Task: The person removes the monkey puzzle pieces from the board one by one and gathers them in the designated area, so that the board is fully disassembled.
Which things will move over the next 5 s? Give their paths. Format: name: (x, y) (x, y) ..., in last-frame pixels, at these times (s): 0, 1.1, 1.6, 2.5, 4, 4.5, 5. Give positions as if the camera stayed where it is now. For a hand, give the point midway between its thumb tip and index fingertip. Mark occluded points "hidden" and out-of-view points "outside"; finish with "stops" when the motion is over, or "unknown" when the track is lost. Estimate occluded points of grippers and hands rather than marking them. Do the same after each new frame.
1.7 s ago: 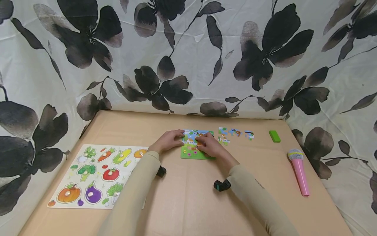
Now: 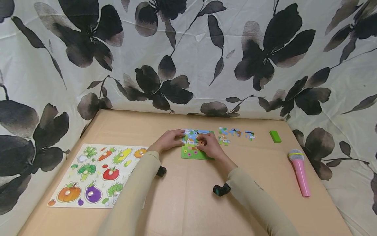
orange monkey-face puzzle piece: (200, 142) (207, 141) (231, 142) (237, 142) stops
right hand: (196, 144) (203, 140) (227, 140) (238, 143) (237, 144) (236, 143) (216, 139)

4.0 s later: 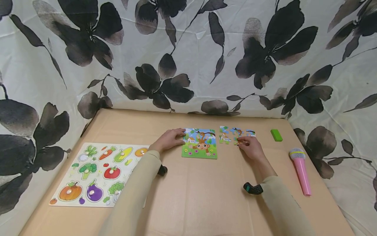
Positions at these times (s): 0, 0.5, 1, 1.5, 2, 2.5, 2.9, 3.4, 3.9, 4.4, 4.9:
blue and green edge puzzle piece: (211, 143) (211, 143) (211, 143) (211, 143) (211, 143) (211, 143) (210, 142) (211, 142) (210, 143) (211, 141) (223, 140)
right hand: (238, 142) (237, 142) (216, 138) (209, 140) (208, 142) (207, 143) (206, 143) (206, 143) (206, 145) (207, 143) (217, 139)

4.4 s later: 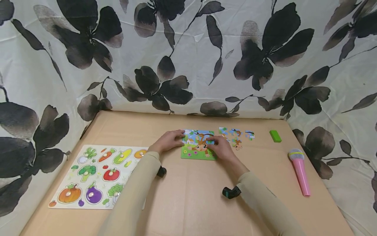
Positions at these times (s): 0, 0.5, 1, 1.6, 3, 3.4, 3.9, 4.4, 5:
blue and green edge puzzle piece: (210, 142) (222, 141) (240, 143) (260, 144) (252, 145) stops
right hand: (206, 144) (216, 140) (236, 141) (255, 142) (250, 145) (250, 145) (250, 145) (251, 145) (238, 140)

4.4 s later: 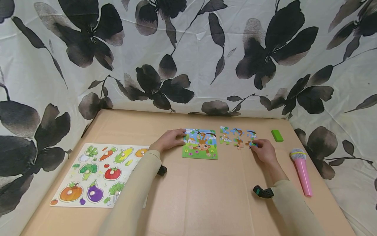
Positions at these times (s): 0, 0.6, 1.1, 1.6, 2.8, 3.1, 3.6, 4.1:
right hand: (253, 145) (240, 139) (202, 146) (193, 147) (187, 151) stops

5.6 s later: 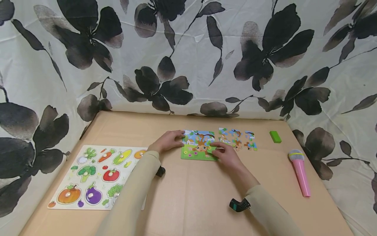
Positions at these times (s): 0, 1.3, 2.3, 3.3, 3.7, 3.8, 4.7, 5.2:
green flowered corner puzzle piece: (212, 149) (225, 154) (224, 153) hidden hidden hidden (226, 152) (226, 152)
right hand: (210, 149) (225, 153) (225, 154) (207, 146) (203, 149) (203, 149) (199, 153) (199, 153)

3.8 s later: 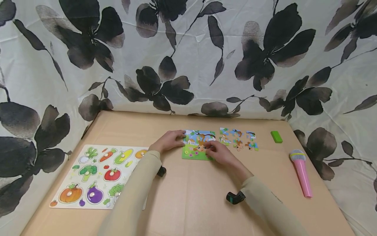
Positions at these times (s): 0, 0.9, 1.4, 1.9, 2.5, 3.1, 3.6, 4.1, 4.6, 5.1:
green grass edge puzzle piece: (200, 156) (200, 156) (200, 156) (200, 156) (200, 156) (200, 154) (203, 151) (208, 147) (229, 147) (243, 155)
right hand: (204, 149) (200, 153) (200, 153) (199, 153) (200, 152) (202, 151) (203, 148) (205, 146) (226, 148) (245, 153)

